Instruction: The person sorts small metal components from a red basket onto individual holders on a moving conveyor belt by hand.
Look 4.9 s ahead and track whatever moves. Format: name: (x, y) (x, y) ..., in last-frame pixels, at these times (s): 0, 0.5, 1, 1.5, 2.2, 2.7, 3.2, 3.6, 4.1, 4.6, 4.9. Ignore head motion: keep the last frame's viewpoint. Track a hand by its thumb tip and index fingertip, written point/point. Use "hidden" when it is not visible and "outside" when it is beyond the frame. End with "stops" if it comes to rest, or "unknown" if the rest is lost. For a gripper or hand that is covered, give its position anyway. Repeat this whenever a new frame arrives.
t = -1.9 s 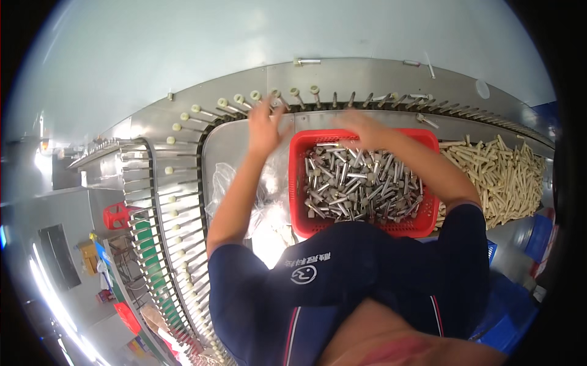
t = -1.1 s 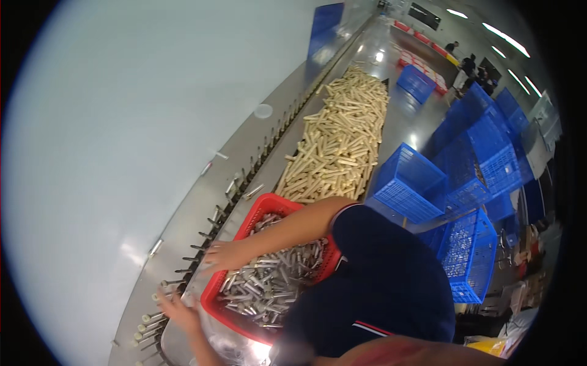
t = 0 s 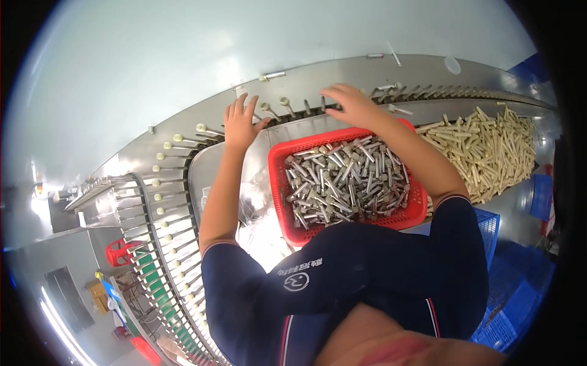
left hand: (268, 118)/(258, 99) (259, 81)/(249, 85) (284, 139)/(276, 118) (270, 101)/(259, 104) (276, 138)/(272, 124) (238, 82)/(225, 88) (280, 163)/(271, 137) (255, 111)/(250, 97) (267, 120)/(259, 110) (259, 123)/(247, 108) (240, 83)/(227, 90)
right hand: (327, 115)/(320, 97) (300, 94)/(311, 86) (333, 130)/(322, 110) (283, 94)/(282, 92) (334, 148)/(327, 139) (283, 109)/(282, 99) (327, 147)/(315, 138) (269, 109)/(262, 97) (308, 117)/(311, 100) (280, 126)/(271, 108) (275, 81)/(280, 67)

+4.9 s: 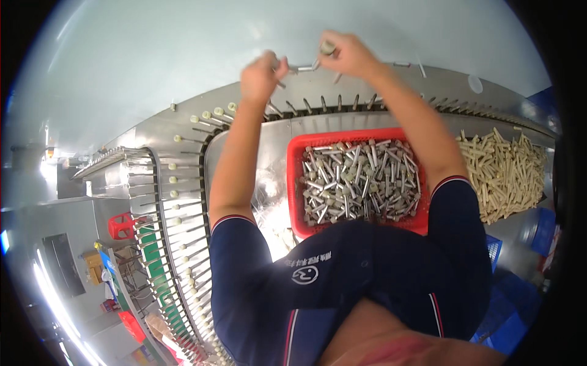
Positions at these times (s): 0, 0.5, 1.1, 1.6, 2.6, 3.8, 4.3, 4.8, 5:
left hand: (289, 63)/(276, 67) (289, 144)/(279, 121) (305, 144)/(302, 118) (267, 110)/(261, 93) (197, 103)/(189, 104) (202, 176)/(197, 160) (178, 125)/(172, 121) (213, 182)/(211, 158) (169, 137)/(156, 123)
right hand: (322, 65)/(328, 55) (349, 149)/(339, 128) (358, 141)/(359, 123) (290, 117)/(285, 97) (224, 120)/(231, 112) (229, 167)/(233, 161) (182, 126)/(187, 118) (228, 154)/(223, 146) (194, 136)/(185, 120)

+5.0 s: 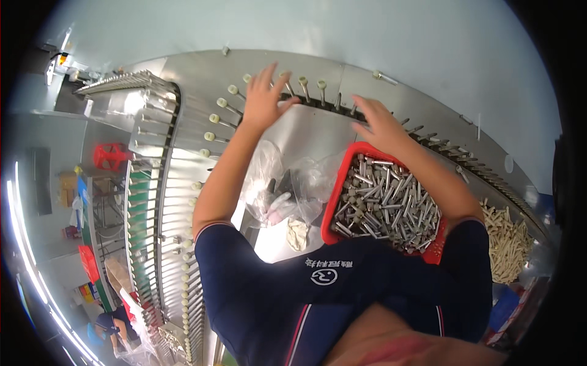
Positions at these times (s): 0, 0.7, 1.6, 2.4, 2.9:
metal tube with beige cap: hidden (409, 155) (357, 110) hidden hidden
metal tube with beige cap: hidden (397, 183) (337, 98) hidden hidden
left hand: (300, 101)/(295, 74) (393, 200)/(410, 176) (339, 98)/(333, 88) (328, 97)/(321, 80) (389, 109)/(368, 110)
right hand: (354, 124)/(352, 98) (412, 174)/(402, 157) (346, 96)/(355, 92) (363, 122)/(365, 102) (424, 156)/(431, 145)

